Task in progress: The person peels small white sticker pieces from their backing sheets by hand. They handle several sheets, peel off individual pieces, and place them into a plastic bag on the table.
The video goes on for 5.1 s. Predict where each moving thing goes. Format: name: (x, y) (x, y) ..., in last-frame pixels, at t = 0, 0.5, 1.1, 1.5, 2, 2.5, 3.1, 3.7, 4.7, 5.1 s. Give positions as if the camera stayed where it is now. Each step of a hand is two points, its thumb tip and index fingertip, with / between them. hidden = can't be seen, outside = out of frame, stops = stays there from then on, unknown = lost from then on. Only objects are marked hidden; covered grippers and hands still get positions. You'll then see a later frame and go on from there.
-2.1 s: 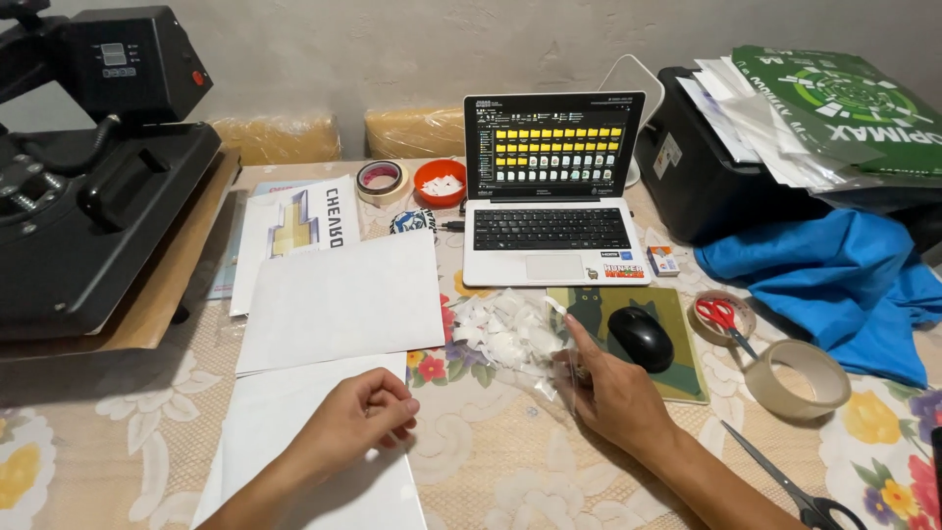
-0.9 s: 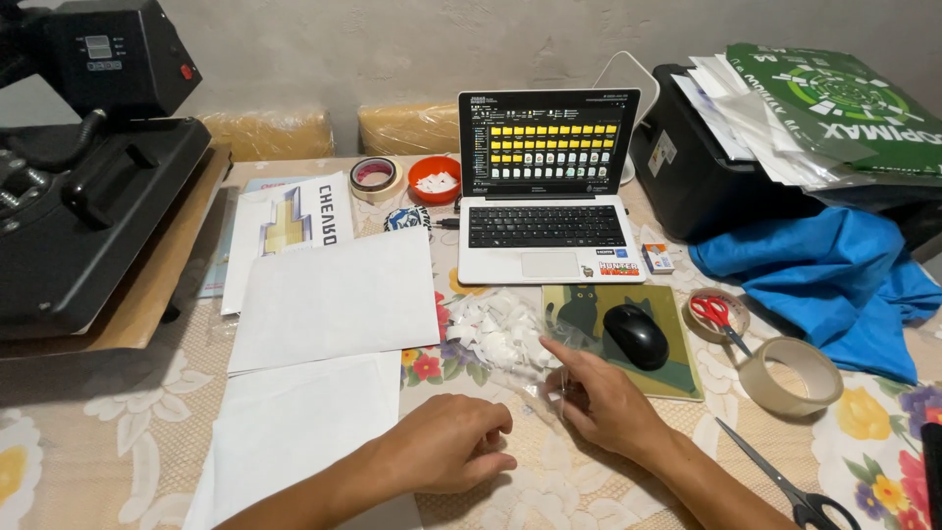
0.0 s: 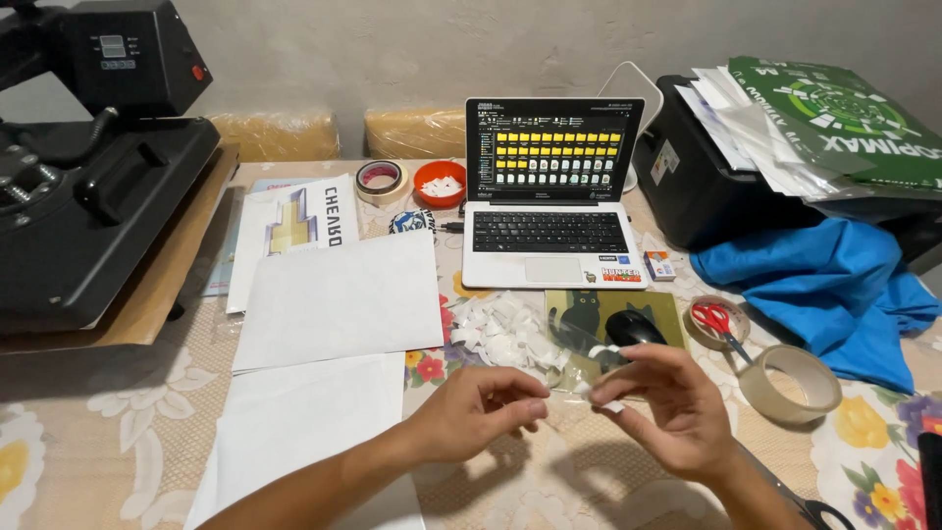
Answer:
small white sticker strip: (609, 405) (560, 425) (561, 418) (565, 422) (573, 428) (572, 423) (574, 418) (574, 431) stops
left hand: (542, 414)/(549, 405) (554, 416)/(557, 418) (550, 415)/(554, 417) (551, 415)/(554, 421) (556, 423)/(559, 430) (558, 427)/(560, 432) (560, 432)/(568, 437) (567, 449)/(565, 437) (554, 431)/(553, 436) (553, 434)/(553, 437)
right hand: (608, 414)/(620, 353) (581, 443)/(588, 394) (571, 434)/(590, 436) (575, 438)/(604, 447) (571, 439)/(599, 418) (567, 440)/(592, 428) (574, 439)/(597, 429) (572, 445)/(587, 401) (565, 453)/(587, 421) (566, 458)/(592, 438)

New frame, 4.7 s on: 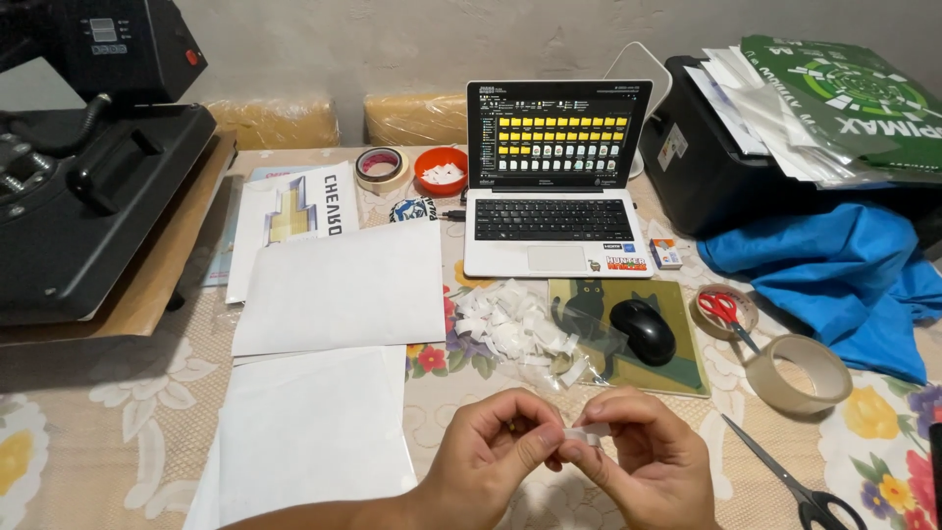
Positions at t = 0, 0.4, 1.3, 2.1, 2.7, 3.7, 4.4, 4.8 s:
small white sticker strip: (584, 433) (579, 436) (573, 429) (564, 423) (573, 426) (577, 437) (568, 431) (562, 417)
left hand: (558, 431)/(558, 436) (557, 434)/(558, 437) (556, 428)/(555, 436) (577, 455)/(555, 414) (566, 430)/(549, 386) (568, 437)/(534, 396) (562, 428)/(531, 387) (543, 410)/(529, 373)
right hand: (570, 452)/(593, 419) (571, 458)/(598, 438) (588, 437)/(598, 434) (592, 431)/(649, 427) (594, 426)/(636, 420) (594, 428)/(629, 423) (579, 433)/(602, 406) (592, 416)/(599, 398)

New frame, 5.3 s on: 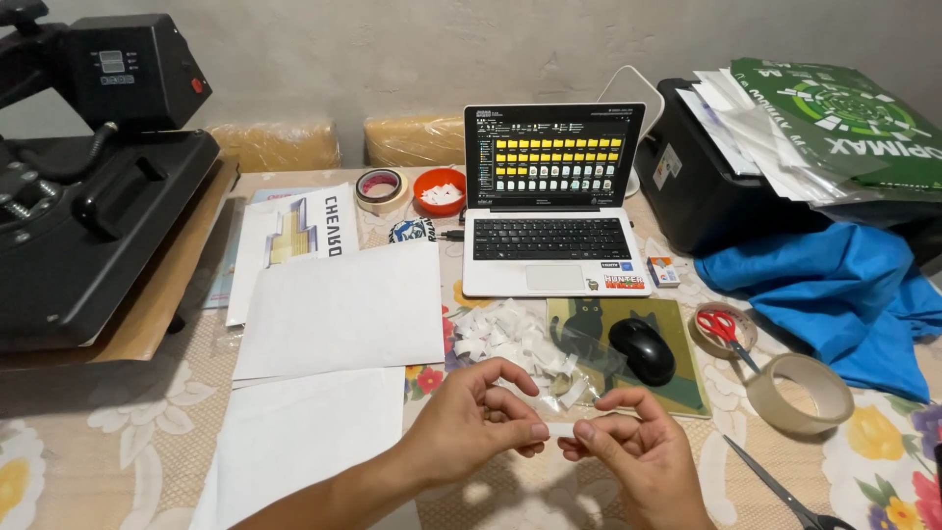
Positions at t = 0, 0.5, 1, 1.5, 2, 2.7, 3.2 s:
small white sticker strip: (559, 430) (491, 339) (438, 177) (440, 187) hidden hidden hidden
left hand: (549, 430)/(536, 400) (496, 341)/(497, 334) (421, 180)/(427, 176) (426, 182)/(428, 184) (409, 291)/(403, 283) (414, 360)/(403, 323) (406, 376)/(404, 331)
right hand: (582, 429)/(597, 410) (572, 417)/(573, 407) (531, 454)/(541, 455) (529, 451)/(538, 465) (521, 462)/(526, 456) (576, 418)/(580, 427) (545, 441)/(556, 451)

